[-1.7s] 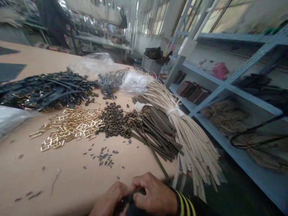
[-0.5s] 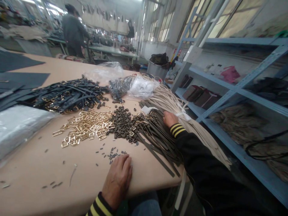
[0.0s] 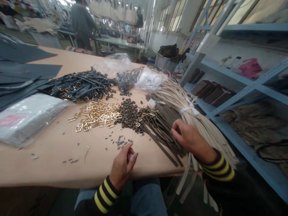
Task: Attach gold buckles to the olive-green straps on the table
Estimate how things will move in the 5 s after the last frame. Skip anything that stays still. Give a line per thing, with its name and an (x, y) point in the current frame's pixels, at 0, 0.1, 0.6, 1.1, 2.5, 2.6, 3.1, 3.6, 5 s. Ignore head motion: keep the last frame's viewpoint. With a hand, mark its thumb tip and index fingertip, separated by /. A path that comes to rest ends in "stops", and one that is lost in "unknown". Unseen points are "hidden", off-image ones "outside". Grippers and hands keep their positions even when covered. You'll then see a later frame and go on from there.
olive-green strap: hidden hidden (128, 194) (126, 195) (126, 196) (126, 196) (125, 197) (130, 188) (129, 190)
left hand: (135, 152)/(134, 144) (129, 150)/(132, 146) (123, 180)/(124, 189) (119, 180)/(118, 185) (122, 184)/(121, 189) (122, 184)/(121, 188) (118, 184)/(117, 188) (90, 187)/(89, 187) (127, 196)/(131, 194)
right hand: (172, 130)/(171, 130) (161, 162)/(162, 164) (132, 198)/(132, 200) (129, 202)/(130, 202) (129, 201)/(128, 200) (129, 202)/(128, 200) (127, 206)/(129, 202) (166, 167)/(167, 165) (127, 195)/(131, 195)

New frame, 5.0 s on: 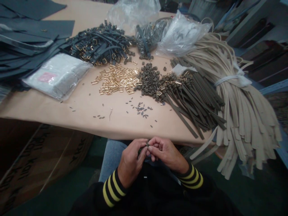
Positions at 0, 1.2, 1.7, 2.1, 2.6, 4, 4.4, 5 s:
olive-green strap: (148, 145) (152, 122) (156, 115) (155, 121) (153, 138) (150, 118) (156, 119) (156, 131)
small olive keeper loop: hidden hidden hidden (145, 117) (147, 136) (152, 120) (159, 121) (159, 136)
gold buckle: hidden hidden hidden hidden hidden hidden (134, 101) (150, 139)
left hand: (146, 149)/(149, 148) (149, 119)/(150, 124) (141, 92)/(143, 92) (147, 115)/(147, 116) (146, 135)/(149, 133) (121, 91)/(125, 94) (133, 99)/(133, 104) (153, 137)/(150, 142)
right hand: (147, 147)/(149, 148) (152, 120)/(153, 129) (157, 115)/(156, 121) (157, 123)/(157, 128) (155, 138)/(157, 143) (151, 119)/(153, 126) (158, 123)/(158, 127) (152, 138)/(153, 142)

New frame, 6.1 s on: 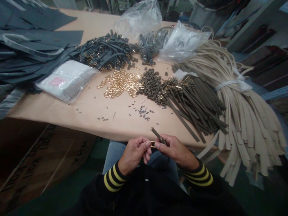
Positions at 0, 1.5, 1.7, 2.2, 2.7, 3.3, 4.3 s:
olive-green strap: (159, 136) (156, 153) (154, 153) (161, 153) (152, 153) (152, 155) (147, 154)
gold buckle: (153, 144) (162, 155) (159, 152) (157, 153) (153, 153) (156, 157) (151, 158)
left hand: (153, 142)/(150, 148) (158, 149)/(155, 155) (159, 150)/(156, 154) (156, 151)/(154, 151) (152, 147)/(150, 149) (155, 151)/(151, 154) (153, 154)/(150, 155)
right hand: (155, 143)/(157, 146) (160, 153)/(162, 161) (159, 153)/(160, 159) (159, 155)/(155, 153) (155, 153)/(155, 152) (155, 154)/(155, 154) (152, 161)/(151, 153)

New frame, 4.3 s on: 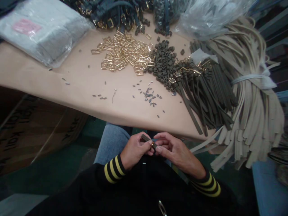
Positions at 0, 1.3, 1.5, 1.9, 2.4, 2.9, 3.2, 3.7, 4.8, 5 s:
olive-green strap: (149, 142) (150, 141) (150, 140) (158, 136) (165, 156) (161, 164) (159, 156) (157, 154) (159, 153) (159, 157)
gold buckle: (153, 146) (154, 144) (156, 145) (167, 140) (169, 154) (164, 157) (160, 154) (157, 152) (155, 152) (153, 158)
left hand: (157, 142)/(152, 143) (155, 140)/(152, 142) (158, 141)/(154, 142) (166, 138)/(165, 141) (166, 156)/(171, 157) (163, 163)/(165, 163) (161, 159)/(156, 158) (158, 153)/(154, 152) (156, 155)/(154, 153) (158, 161)/(150, 156)
right hand: (155, 149)/(154, 141) (157, 147)/(155, 142) (156, 147)/(157, 144) (165, 140)/(168, 142) (166, 152)/(164, 150) (161, 156)/(161, 154) (158, 154)/(159, 153) (157, 152)/(157, 152) (159, 154)/(160, 153) (161, 157)/(162, 157)

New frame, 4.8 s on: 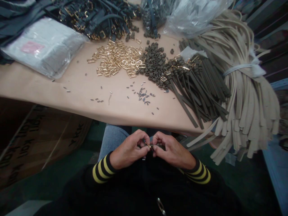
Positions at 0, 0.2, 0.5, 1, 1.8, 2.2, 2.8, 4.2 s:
olive-green strap: (154, 147) (153, 151) (154, 152) (153, 150) (146, 127) (156, 117) (153, 124) (158, 132)
small olive keeper loop: hidden (152, 151) (152, 152) (151, 150) (148, 127) (146, 118) (152, 124) hidden
gold buckle: (150, 147) (148, 152) (147, 152) (146, 150) (136, 127) (134, 121) (143, 124) (148, 132)
left hand: (150, 149)/(149, 148) (151, 154)/(145, 150) (149, 151)/(144, 150) (148, 149)/(145, 150) (142, 126)/(142, 133) (141, 117)/(139, 128) (147, 123)/(145, 133) (153, 134)/(152, 136)
right hand: (154, 149)/(155, 148) (156, 151)/(156, 150) (158, 152)/(159, 151) (153, 153)/(156, 149) (144, 129)/(142, 129) (153, 79)/(152, 81) (155, 124)/(152, 125) (155, 135)/(154, 130)

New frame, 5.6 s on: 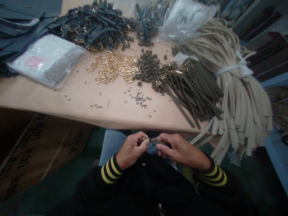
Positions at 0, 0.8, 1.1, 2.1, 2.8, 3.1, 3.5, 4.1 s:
olive-green strap: (161, 143) (155, 143) (158, 144) (175, 126) (198, 74) (196, 76) hidden hidden
gold buckle: (144, 140) (146, 142) (147, 142) (164, 125) hidden hidden hidden hidden
left hand: (150, 140)/(148, 145) (149, 143)/(147, 145) (153, 145)/(151, 146) (167, 127)/(171, 128) (170, 107)/(174, 102) (171, 107)/(173, 105) (171, 104)/(173, 100) (155, 126)/(155, 130)
right hand: (156, 146)/(158, 150) (153, 146)/(155, 153) (159, 149)/(158, 157) (175, 130)/(176, 133) (197, 69)/(198, 68) (197, 70)/(199, 71) (211, 76)/(210, 80) (157, 136)/(157, 137)

